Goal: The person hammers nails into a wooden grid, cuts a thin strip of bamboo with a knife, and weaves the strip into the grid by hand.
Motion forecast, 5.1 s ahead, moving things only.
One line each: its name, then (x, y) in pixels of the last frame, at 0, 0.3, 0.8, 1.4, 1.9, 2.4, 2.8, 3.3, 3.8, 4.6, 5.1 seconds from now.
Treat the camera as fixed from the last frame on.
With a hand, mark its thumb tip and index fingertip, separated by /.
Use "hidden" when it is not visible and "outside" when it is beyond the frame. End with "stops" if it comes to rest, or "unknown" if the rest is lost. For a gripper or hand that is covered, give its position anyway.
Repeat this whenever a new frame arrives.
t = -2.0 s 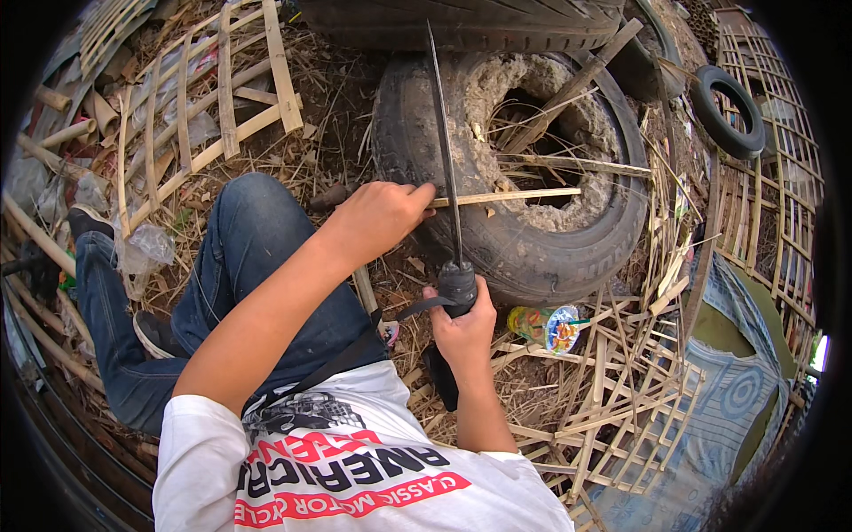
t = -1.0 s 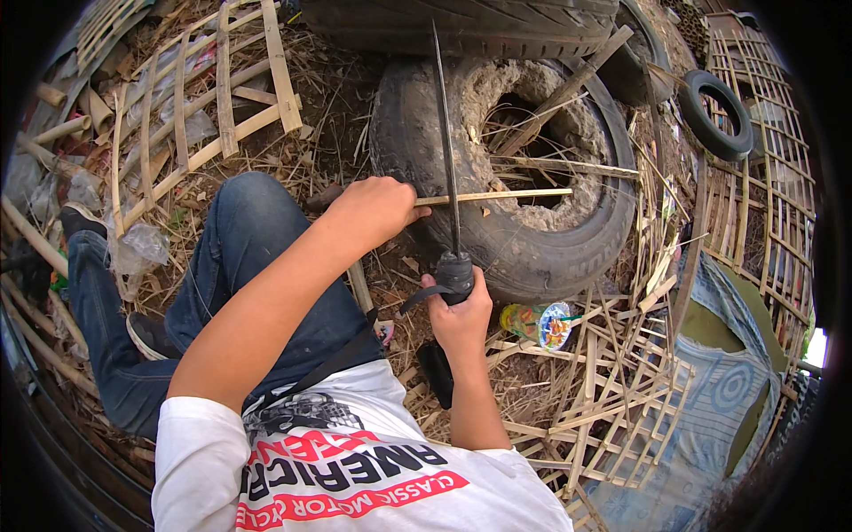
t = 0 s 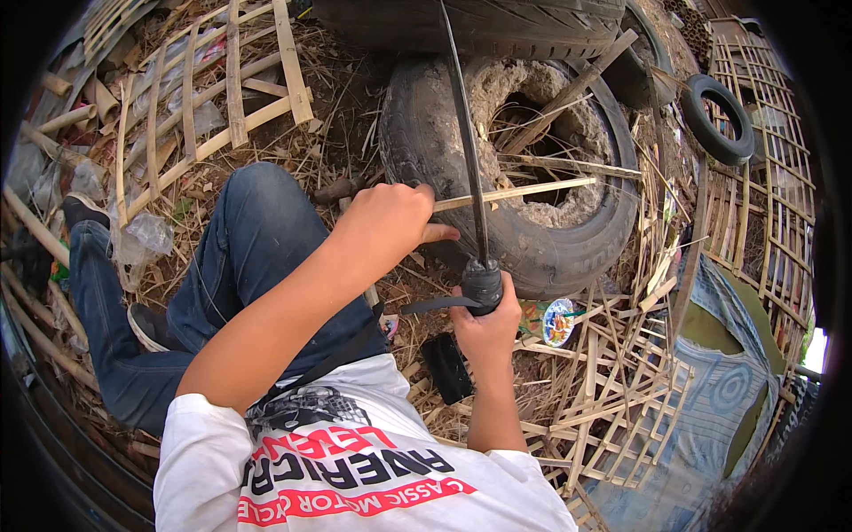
machete with black handle: (471, 166) (461, 170) (471, 169) (485, 175) (467, 183) (470, 182) (479, 176) (473, 180) (461, 176) (474, 177) (496, 172)
flat bamboo strip: (506, 194) (489, 189) (494, 191) (491, 177) (490, 177) (490, 175) (491, 175) (490, 176) (484, 172) (488, 170) (512, 165)
left hand: (454, 238)/(407, 212) (450, 247)/(406, 213) (457, 250)/(412, 218) (452, 232)/(408, 206) (449, 229)/(405, 202) (449, 228)/(408, 202) (450, 227)/(409, 201) (451, 228)/(409, 200) (449, 230)/(405, 203) (446, 240)/(407, 205) (466, 223)/(417, 189)
right hand: (455, 287)/(474, 278) (453, 287)/(473, 269) (459, 285)/(479, 276) (464, 297)/(485, 291) (458, 299)/(476, 288) (456, 296)/(474, 289) (460, 295)/(480, 288) (459, 296)/(476, 287) (464, 300)/(479, 289) (460, 299)/(480, 289) (473, 303)/(490, 289)

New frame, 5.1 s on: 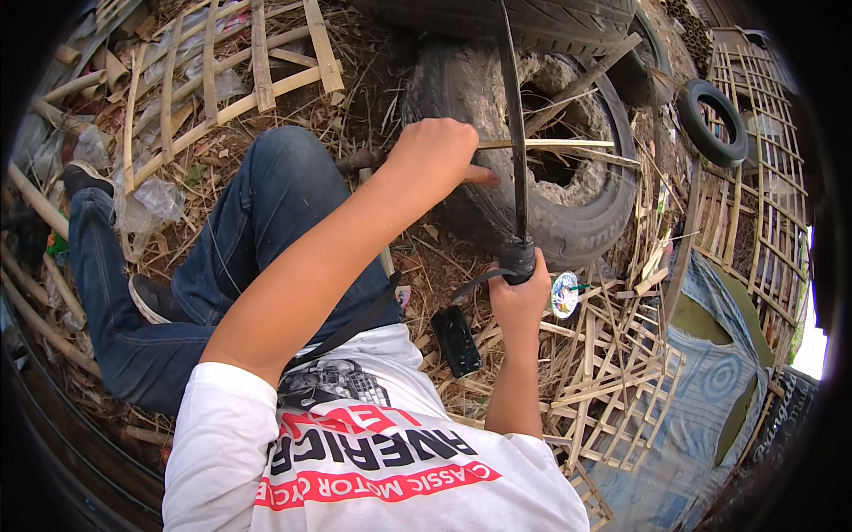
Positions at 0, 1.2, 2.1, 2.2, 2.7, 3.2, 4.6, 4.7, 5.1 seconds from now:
machete with black handle: (518, 149) (489, 154) (497, 163) (502, 151) (505, 165) (505, 167) (577, 130) (494, 151) (511, 152)
flat bamboo strip: (535, 142) (493, 150) (501, 164) (507, 151) (508, 166) (507, 167) (555, 121) (499, 150) (503, 154)
left hand: (492, 192)/(446, 160) (190, 244)/(164, 154) (159, 271)/(121, 219) (155, 268)/(118, 218) (156, 265)/(116, 225) (159, 265)/(115, 229) (154, 263)/(110, 238) (157, 257)/(114, 232) (145, 262)/(103, 242)
right hand: (494, 269)/(509, 256) (483, 262)/(496, 251) (490, 264)/(502, 258) (493, 263)/(504, 255) (490, 275)/(503, 266) (491, 265)/(502, 259) (512, 263)/(521, 259) (492, 263)/(502, 258) (498, 270)/(506, 262)

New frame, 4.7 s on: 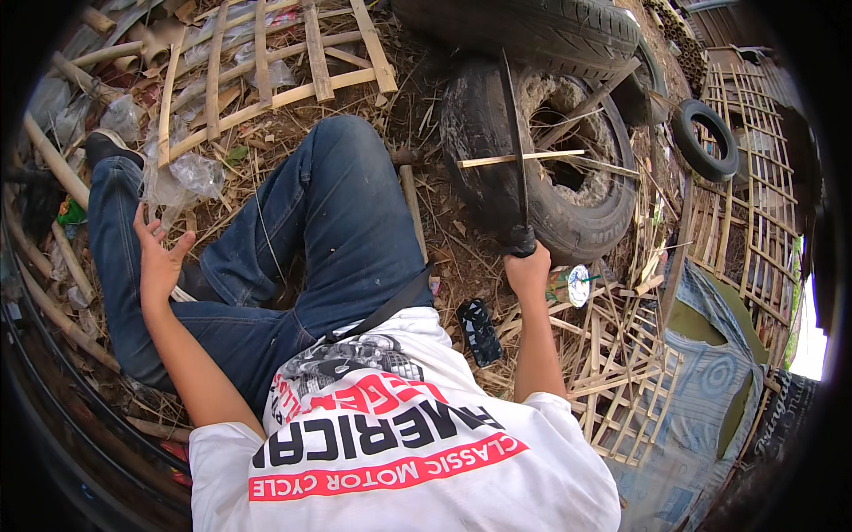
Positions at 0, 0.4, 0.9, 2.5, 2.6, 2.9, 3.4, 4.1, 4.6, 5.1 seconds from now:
machete with black handle: (518, 157) (534, 158) (586, 138) (523, 159) (525, 160) (520, 156) (517, 164) (513, 159) (630, 142) (549, 149)
flat bamboo strip: (522, 157) (528, 159) (567, 128) (518, 154) (520, 155) (515, 150) (532, 148) (533, 148) (594, 159) (541, 151)
left hand: (195, 228)/(144, 201) (179, 232)/(130, 210) (181, 233)/(131, 210) (250, 206)/(205, 163) (287, 198)/(246, 148) (486, 185)/(472, 143) (484, 169)/(471, 159) (479, 167)/(465, 158) (305, 165)/(287, 123) (178, 220)/(155, 195)
right hand: (515, 254)/(523, 250) (522, 259)/(528, 252) (535, 250)/(540, 245) (516, 253)/(524, 248) (517, 254)/(524, 249) (512, 254)/(518, 250) (516, 259)/(522, 253) (500, 258)/(509, 250) (545, 263)/(554, 260) (531, 270)/(538, 269)

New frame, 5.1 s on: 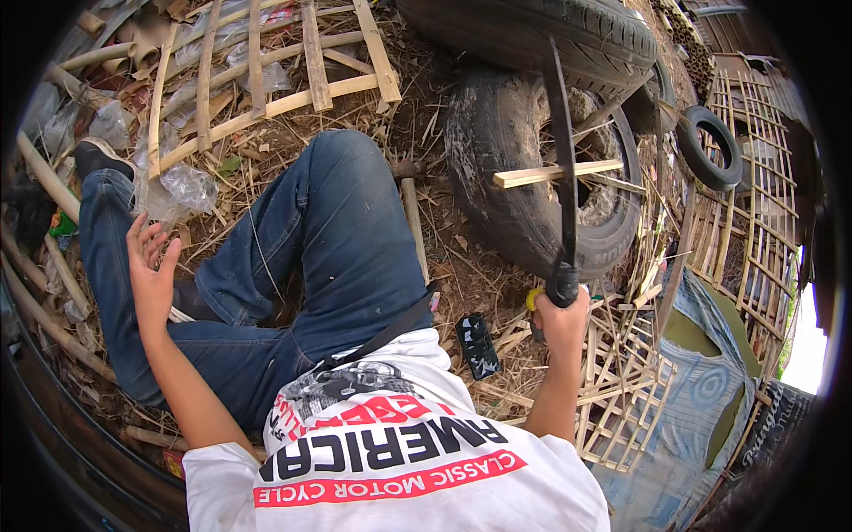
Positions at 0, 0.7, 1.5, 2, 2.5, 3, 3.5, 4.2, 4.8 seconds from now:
machete with black handle: (566, 170) (569, 169) (523, 180) (527, 190) (528, 201) (600, 205) (562, 181) (565, 185) (568, 189)
flat bamboo strip: (556, 172) (560, 170) (520, 184) (518, 189) (523, 193) (530, 159) (516, 155) (450, 223) (432, 225)
left hand: (174, 241)/(149, 212) (173, 243)/(141, 218) (494, 220)/(472, 223) (489, 221)/(479, 231) (484, 223)/(480, 242) (465, 213)/(461, 232) (402, 198)/(387, 196) (330, 265)/(324, 223) (372, 265)/(329, 250)
right hand: (539, 295)/(546, 294) (528, 289)/(531, 284) (509, 294)/(514, 293) (523, 307)/(513, 294) (528, 319)/(508, 310) (560, 326)/(546, 312) (559, 262)/(581, 251) (462, 236)/(489, 208) (429, 251)/(469, 218)

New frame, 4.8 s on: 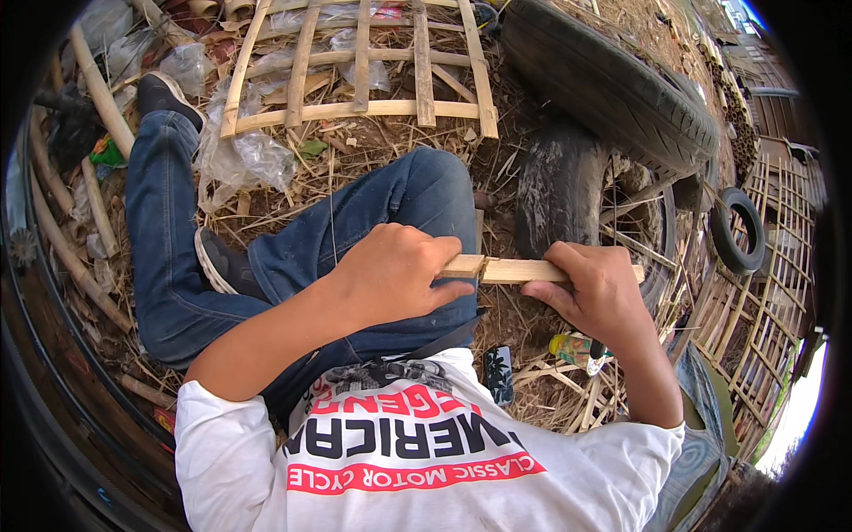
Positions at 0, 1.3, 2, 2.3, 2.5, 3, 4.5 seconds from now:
flat bamboo strip: (530, 271) (556, 272) (478, 123) (395, 92) (396, 98) (395, 93) (378, 165)
left hand: (466, 291)/(431, 269) (468, 229)/(446, 208) (431, 196)/(431, 162) (376, 126)/(383, 136) (382, 129)/(387, 139) (365, 129)/(368, 133) (327, 127)/(332, 99)
right hand: (524, 293)/(558, 273) (589, 247)/(537, 277) (479, 112)/(482, 116) (393, 82)/(396, 87) (392, 108)/(407, 103) (392, 102)/(417, 93) (369, 175)/(365, 172)

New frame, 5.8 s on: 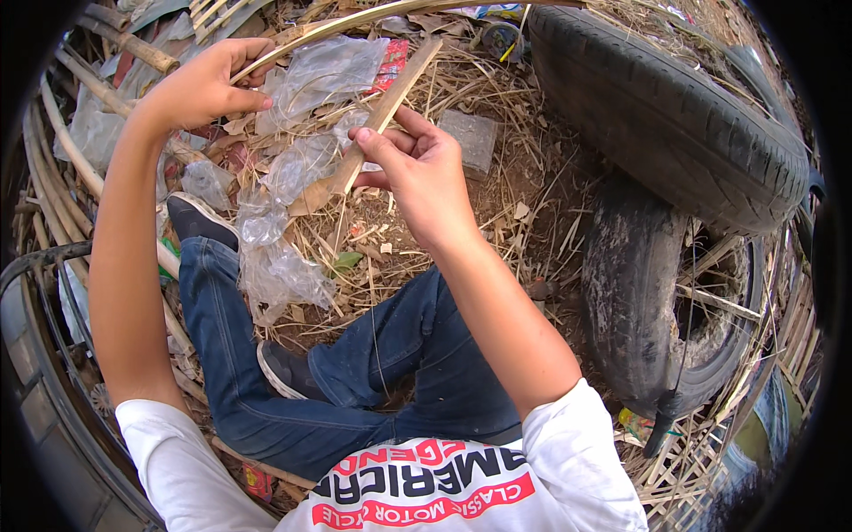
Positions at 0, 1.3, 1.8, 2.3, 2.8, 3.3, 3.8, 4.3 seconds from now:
flat bamboo strip: (387, 112) (428, 155) (434, 167) (439, 159) (436, 166) (432, 202) (428, 164) (425, 199)
bamboo lattice grid: (366, 19) (381, 102) stops
left hand: (265, 106)/(272, 68) (366, 225)/(370, 186) (373, 223)/(371, 189) (378, 223)/(379, 190) (381, 224)/(379, 194) (371, 224)/(375, 186) (368, 223)/(374, 189) (373, 224)/(380, 191)
right hand: (360, 130)/(367, 106) (414, 180)/(421, 159) (430, 198)/(425, 189) (433, 183)/(434, 168) (421, 202)/(424, 190) (416, 233)/(424, 219) (412, 204)/(420, 187) (418, 230)/(417, 219)

